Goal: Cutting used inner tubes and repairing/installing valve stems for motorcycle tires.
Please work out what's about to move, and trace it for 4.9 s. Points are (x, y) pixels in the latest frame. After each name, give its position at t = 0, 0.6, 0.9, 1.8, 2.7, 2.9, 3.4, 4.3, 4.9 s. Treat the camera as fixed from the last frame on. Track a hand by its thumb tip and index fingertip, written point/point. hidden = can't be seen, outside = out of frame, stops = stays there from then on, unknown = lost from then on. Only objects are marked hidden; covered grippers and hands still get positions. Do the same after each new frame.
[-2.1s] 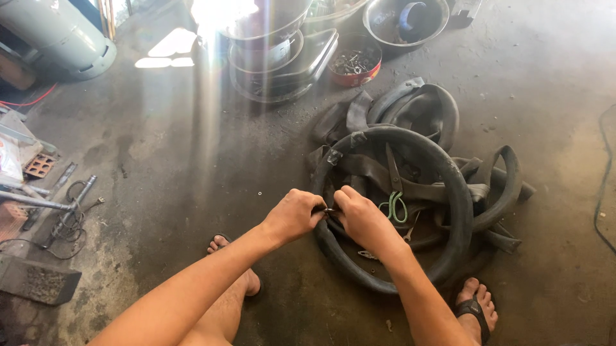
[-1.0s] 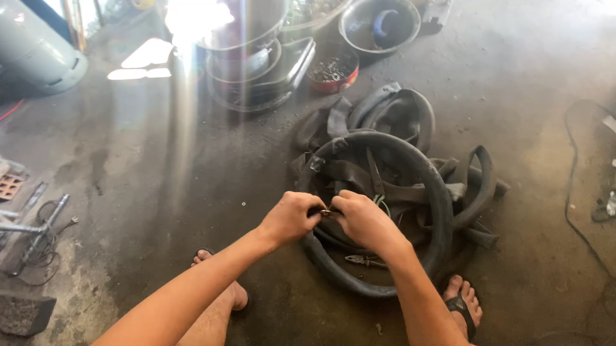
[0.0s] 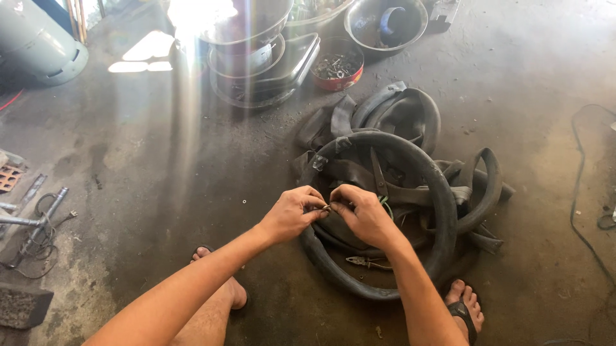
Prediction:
inflated inner tube with tape patches: (377, 216) (377, 216) (377, 216) (377, 216) (375, 212) (361, 201) (283, 160) (163, 196) (163, 196)
short metal valve stem: (325, 208) (323, 201) (326, 201) (330, 192) (274, 212) (273, 213) stops
left hand: (325, 213)/(326, 206) (319, 195)/(325, 194) (321, 195)/(326, 193) (326, 196)/(325, 192) (267, 212)/(270, 199) (288, 215)/(292, 170) (199, 94)/(213, 89) (262, 250)/(265, 239) (277, 266)/(277, 258)
right hand: (333, 205)/(334, 200) (348, 206)/(349, 204) (347, 215)/(351, 213) (337, 196)/(334, 191) (329, 268)/(338, 260) (319, 238)/(325, 232) (379, 156)/(383, 162) (354, 270)/(354, 270) (332, 229)/(338, 218)

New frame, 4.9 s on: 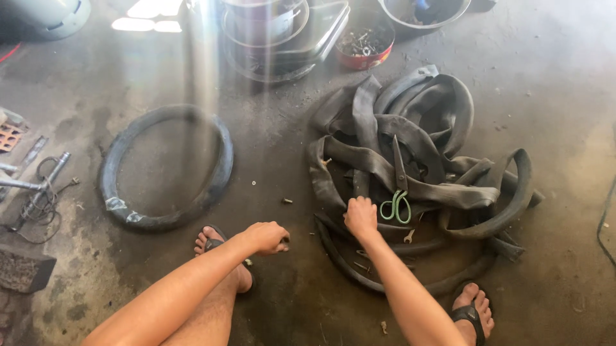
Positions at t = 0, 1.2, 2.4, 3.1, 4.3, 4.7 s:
flat grey inner tube with brass valve: (327, 159) (350, 172) (387, 196) (379, 186) (374, 195) (374, 197)
small steel wrench: (411, 235) hidden (521, 198) (439, 213) (424, 226) (424, 222)
left hand: (286, 251)/(287, 242) (356, 179)/(360, 176) (381, 181)/(410, 195) (385, 192)/(413, 204) (390, 200)/(413, 203) (392, 198)/(414, 202)
right hand: (345, 217)/(351, 206) (413, 228)/(416, 230) (509, 209)/(504, 200) (460, 225)/(444, 217) (434, 235)/(435, 247) (434, 231)/(438, 243)

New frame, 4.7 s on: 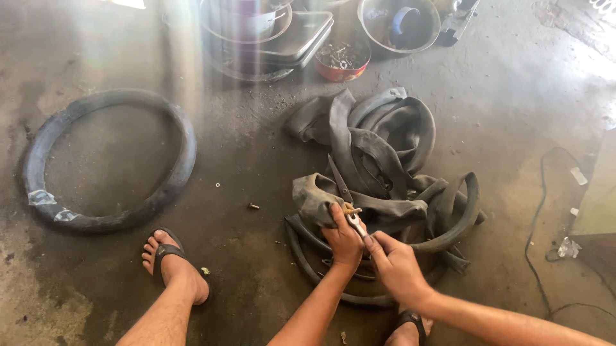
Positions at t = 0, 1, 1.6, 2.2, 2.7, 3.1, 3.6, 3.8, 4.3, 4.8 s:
flat grey inner tube with brass valve: (318, 201) (314, 197) (319, 196) (327, 190) (339, 193) (353, 218) (352, 237) (350, 236) (338, 214) (353, 217)
small steel wrench: (360, 230) (348, 233) (358, 233) (365, 232) (364, 238) (378, 259) hidden hidden hidden hidden
left hand: (334, 204)/(353, 210) (322, 206)/(344, 215) (330, 205)/(353, 214) (337, 202)/(353, 224) (350, 207)/(357, 232) (367, 241)/(363, 261) (362, 274)/(351, 285) (358, 278)/(342, 286) (349, 256)/(345, 258) (358, 257)/(351, 246)
right hand: (367, 239)/(370, 250) (357, 239)/(357, 259) (368, 236)/(370, 260) (371, 234)/(367, 252) (370, 244)/(372, 249) (384, 265)/(394, 261) (386, 275)/(387, 268) (374, 281)/(384, 272) (363, 256)/(370, 258) (367, 266)/(373, 264)

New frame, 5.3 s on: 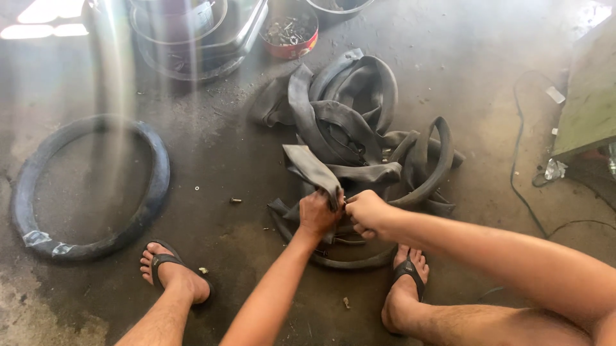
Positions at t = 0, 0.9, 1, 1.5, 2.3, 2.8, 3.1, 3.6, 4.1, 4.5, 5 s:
flat grey inner tube with brass valve: (321, 177) (310, 170) (313, 170) (319, 172) (321, 181) (302, 172) (295, 166) (271, 174) stops
small steel wrench: (346, 202) (326, 202) (329, 203) (333, 201) (356, 197) (344, 195) (338, 193) stops
left hand: (343, 191)/(334, 194) (308, 184)/(312, 195) (310, 185)/(314, 193) (321, 185)/(326, 200) (338, 197)/(338, 202) (312, 177)/(336, 184) (313, 169)/(325, 169) (271, 164)/(278, 164) (278, 169)/(284, 168) stops
right hand: (348, 212)/(338, 208) (332, 220)/(328, 196) (334, 221)/(331, 195) (350, 221)/(337, 194) (366, 181)/(377, 179) (349, 223)/(349, 211) (351, 249)/(349, 241) (343, 249)/(347, 243) (318, 220)/(316, 208) (332, 263)/(335, 252) (339, 273)/(339, 264)

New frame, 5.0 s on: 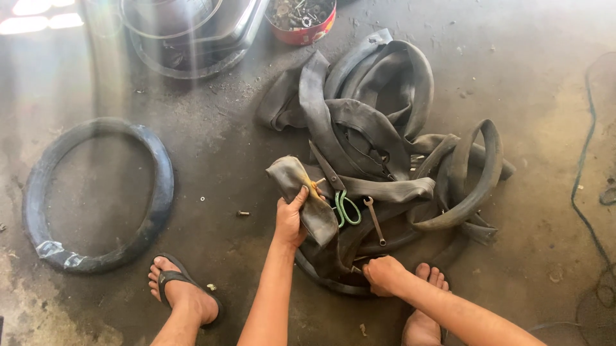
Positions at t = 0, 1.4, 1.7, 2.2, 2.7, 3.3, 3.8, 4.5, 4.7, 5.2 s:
flat grey inner tube with brass valve: (303, 190) (306, 189) (308, 190) (305, 191) (305, 191) (322, 188) stops
small steel wrench: (375, 221) (370, 203) (370, 204) (382, 213) stops
dark-handled pliers: (360, 264) (360, 264) (360, 264) (363, 272) (381, 281) (377, 226) stops
left hand: (304, 188)/(312, 185) (317, 197)/(318, 189) (319, 200)/(321, 192) (316, 199)/(320, 192) (317, 200)/(316, 190) (341, 208)/(341, 198) (345, 210)/(343, 202) (344, 211)/(342, 201) (344, 213)/(341, 203) (344, 217)/(342, 206)
right hand: (374, 285)/(375, 275) (343, 220)/(350, 206) (340, 220)/(352, 206) (366, 289)/(370, 270) (397, 294)/(406, 290) (370, 256)/(360, 247) (366, 251)/(364, 232) (370, 248)/(371, 234) (372, 251)/(370, 229) (373, 250)/(375, 236)

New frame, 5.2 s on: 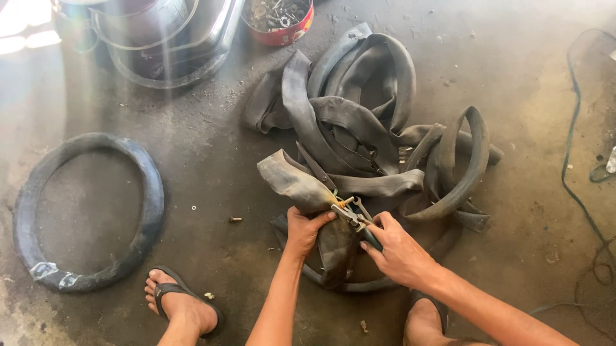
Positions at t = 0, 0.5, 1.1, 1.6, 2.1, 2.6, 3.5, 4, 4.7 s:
flat grey inner tube with brass valve: (308, 190) (303, 196) (304, 197) (323, 177) (328, 183) (315, 195) (300, 188) (305, 187) (311, 192)
small steel wrench: (363, 209) (363, 209) (363, 209) (363, 209) (363, 209) (363, 209) (377, 214) (359, 222) (359, 219)
dark-handled pliers: (358, 223) (358, 224) (359, 223) (363, 206) (362, 210) (347, 219) (327, 221) (333, 220) (337, 227)
left hand: (334, 214)/(331, 204) (334, 213)/(328, 203) (336, 216)/(326, 202) (358, 217)/(350, 220) (363, 232)/(365, 217) (348, 233)/(361, 224) (352, 230)/(346, 223) (346, 221)/(343, 218) (346, 224)/(345, 214)
right hand: (363, 246)/(365, 232) (361, 246)/(361, 227) (362, 242)/(364, 229) (360, 220)/(371, 215) (361, 216)/(364, 206) (350, 230)/(357, 215) (380, 232)/(383, 227) (367, 247)/(358, 223) (367, 243)/(354, 226)

